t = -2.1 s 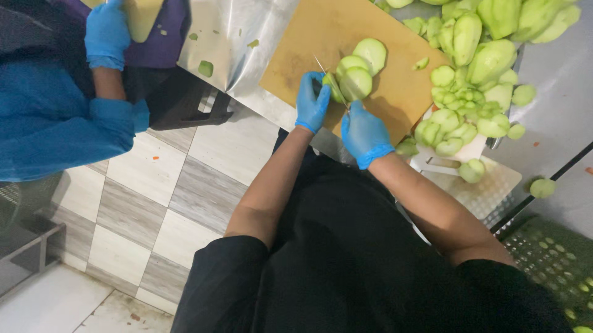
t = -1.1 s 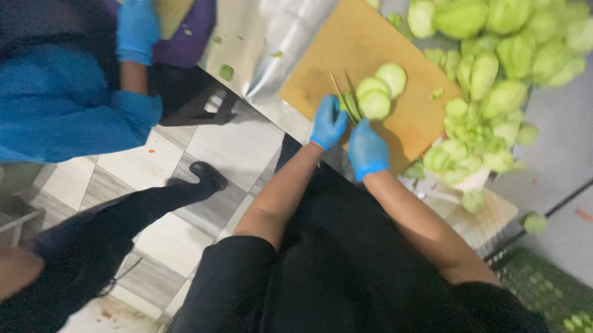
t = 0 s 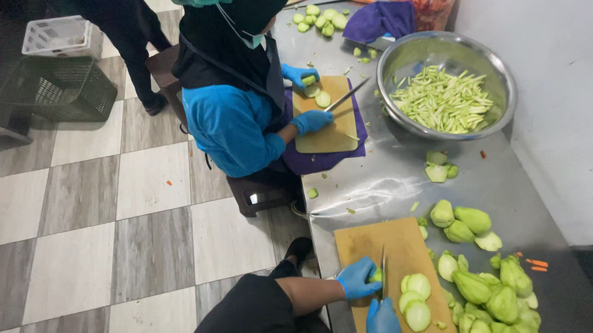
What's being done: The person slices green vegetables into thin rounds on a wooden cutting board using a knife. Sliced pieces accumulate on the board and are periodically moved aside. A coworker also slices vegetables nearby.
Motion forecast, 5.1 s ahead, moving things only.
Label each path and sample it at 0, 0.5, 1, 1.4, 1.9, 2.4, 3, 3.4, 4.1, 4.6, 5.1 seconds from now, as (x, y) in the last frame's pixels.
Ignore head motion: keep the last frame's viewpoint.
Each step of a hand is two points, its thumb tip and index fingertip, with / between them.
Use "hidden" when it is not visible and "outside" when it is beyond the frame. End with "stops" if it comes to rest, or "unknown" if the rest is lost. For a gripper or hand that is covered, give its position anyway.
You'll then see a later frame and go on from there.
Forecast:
kitchen knife: (383, 277) (379, 282) (356, 286) (350, 291) (356, 295) (358, 288) (355, 291) (351, 288) (365, 289) outside (384, 331)
partly cut peeled chayote: (375, 276) (374, 278) (356, 285) (354, 285) (356, 287) (355, 283) (353, 283) (349, 282) (357, 278) (360, 278) hidden
bunch of chayote slices: (415, 301) (415, 301) (415, 301) (415, 301) (415, 301) (415, 301) (415, 301) (415, 301) (415, 301) (414, 303) (375, 228)
left hand: (379, 286)/(371, 274) (381, 283)/(370, 271) (363, 287)/(359, 278) (360, 286)/(354, 276) (357, 280)/(355, 277) (358, 278)/(353, 275) (356, 278)/(353, 276) (353, 277)/(350, 277) (361, 285)/(354, 275) (393, 329)/(413, 321) (367, 262)/(388, 250)
right hand: (372, 292)/(382, 296) (371, 301)/(376, 306) (351, 311)/(357, 315) (342, 316)/(348, 323) (349, 320)/(356, 325) (350, 314)/(359, 318) (348, 314)/(357, 317) (344, 309)/(353, 313) (357, 314)/(363, 316) outside outside

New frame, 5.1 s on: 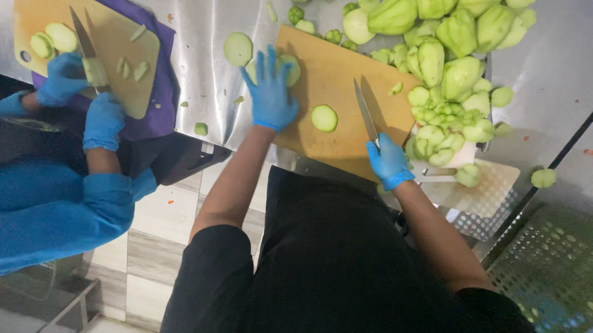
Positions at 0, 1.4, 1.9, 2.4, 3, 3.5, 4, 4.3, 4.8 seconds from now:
kitchen knife: (369, 120) (380, 112) (357, 111) (339, 123) (345, 115) (355, 108) (371, 85) (373, 83) (339, 116)
bunch of chayote slices: (269, 67) (190, 68) stops
small peeled chayote: hidden (396, 18) (331, 124) (331, 120) stops
chayote end piece: hidden hidden hidden hidden (345, 114) (357, 105) (349, 65) (352, 73) hidden
left hand: (298, 102)/(298, 70) (395, 40)/outside (340, 141)/(327, 104) (334, 122)/(320, 106) stops
right hand: (369, 143)/(379, 144) (374, 135)/(378, 134) (358, 137)/(365, 134) (348, 148)/(355, 144) (353, 135)/(362, 131) (363, 130)/(372, 125) (380, 107)/(389, 107) (377, 109)/(386, 104) (350, 139)/(359, 130)

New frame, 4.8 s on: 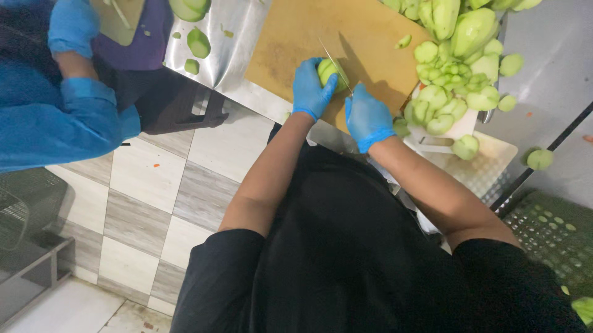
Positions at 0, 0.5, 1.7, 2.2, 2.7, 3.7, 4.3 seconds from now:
kitchen knife: (341, 74) (341, 74) (353, 43) (351, 72) (346, 78) stops
small peeled chayote: (332, 75) (332, 77) (333, 56) (339, 78) (336, 79) stops
left hand: (336, 76)/(321, 59) (339, 79)/(322, 61) (346, 57)/(326, 53) (352, 84)/(332, 69) (345, 84)/(327, 68) (343, 84)/(323, 77) (336, 82)/(322, 79)
right hand: (349, 99)/(359, 93) (349, 100)/(361, 97) (353, 63)/(368, 56) (366, 100)/(375, 92) (360, 100)/(372, 98) (354, 104)/(367, 100) (353, 99)/(364, 96)

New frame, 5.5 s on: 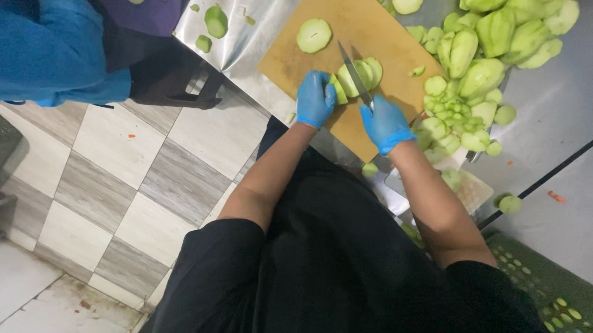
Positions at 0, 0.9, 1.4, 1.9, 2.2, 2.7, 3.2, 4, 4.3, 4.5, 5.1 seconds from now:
kitchen knife: (358, 81) (344, 94) (357, 81) (364, 68) (381, 76) (366, 63) (357, 66) (358, 61) (360, 70) (354, 81) (331, 88)
small peeled chayote: (338, 88) (339, 94) (336, 85) (328, 82) (328, 82) (328, 82) (328, 82) (328, 82) (334, 80) (340, 82) (330, 90)
left hand: (332, 82)/(327, 75) (335, 96)/(337, 85) (324, 74)/(324, 73) (305, 78)/(300, 91) (280, 69)/(277, 85) (252, 154)/(274, 133) (340, 204)/(351, 184) (252, 29)/(229, 11) (343, 98)/(339, 78) (346, 101)/(341, 88) (331, 105)/(327, 88)
right hand: (360, 108)/(371, 108) (351, 121)/(362, 120) (362, 108)/(373, 106) (339, 75)/(349, 72) (350, 89)/(361, 86) (359, 105)/(369, 102) (352, 98)/(362, 96) (360, 86)/(370, 83) (362, 94)/(374, 91) (355, 104)/(367, 104) (341, 113)/(351, 114)

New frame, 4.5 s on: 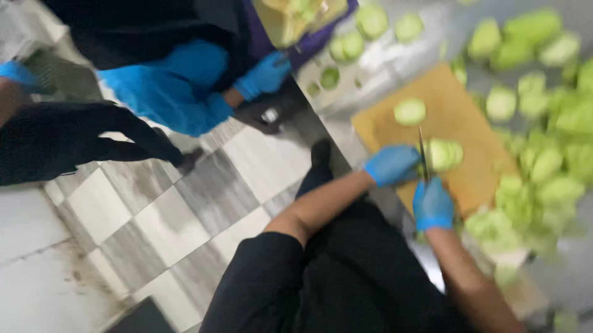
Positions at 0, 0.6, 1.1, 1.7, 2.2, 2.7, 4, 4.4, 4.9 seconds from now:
kitchen knife: (424, 162) (405, 161) (403, 167) (403, 161) (404, 165) (414, 156) (405, 169) (401, 165) (398, 167)
small peeled chayote: (420, 159) (407, 163) (403, 163) (403, 158) (404, 161) (411, 157) (404, 163) stops
left hand: (416, 176)/(415, 164) (399, 175)/(401, 160) (395, 175)/(393, 162) (399, 171)/(398, 157) (402, 173)/(399, 160) (411, 166)/(410, 152) (396, 173)/(395, 161) stops
right hand: (420, 181)/(430, 184) (408, 185)/(415, 189) (407, 184)/(413, 187) (406, 183)/(415, 185) (407, 187)/(417, 190) (415, 174)/(425, 178) (410, 190)/(418, 192) (405, 185)/(414, 186) (403, 188)/(412, 190)

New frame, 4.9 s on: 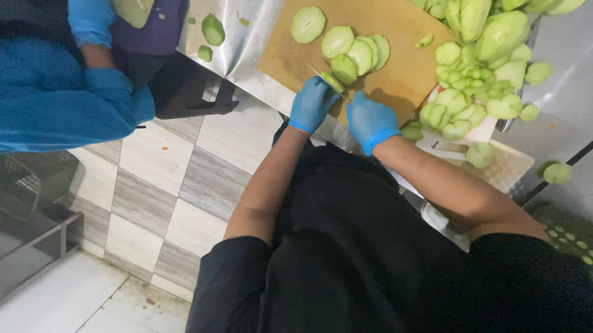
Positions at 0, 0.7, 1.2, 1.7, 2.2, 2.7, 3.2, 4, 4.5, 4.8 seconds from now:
kitchen knife: (335, 87) (332, 90) (327, 81) (321, 86) (328, 77) (419, 11) outside (349, 38) (355, 69) (356, 76)
small peeled chayote: (331, 83) (331, 87) (324, 82) (321, 85) (323, 75) hidden hidden hidden hidden hidden
round chayote slice: (308, 24) (308, 24) (308, 24) (308, 24) (308, 24) (308, 24) (308, 24) outside outside outside
bunch of chayote slices: (356, 53) (356, 53) (356, 53) (356, 53) (356, 53) (336, 45) (310, 24) (217, 5) (212, 9) (212, 9)
left hand: (336, 97)/(329, 86) (332, 97)/(327, 88) (325, 92)/(318, 85) (326, 91)/(320, 83) (329, 85)/(321, 81) (375, 85)/(388, 65) (353, 52)/(355, 47) (279, 8)/outside outside outside
right hand: (349, 106)/(360, 104) (348, 107)/(358, 105) (344, 95)/(351, 93) (343, 102)/(350, 99) (344, 94)/(351, 93) (403, 42)/(408, 51) (359, 16)/(359, 9) (347, 65)/(353, 67) (359, 92)/(367, 95) (355, 85)/(363, 88)

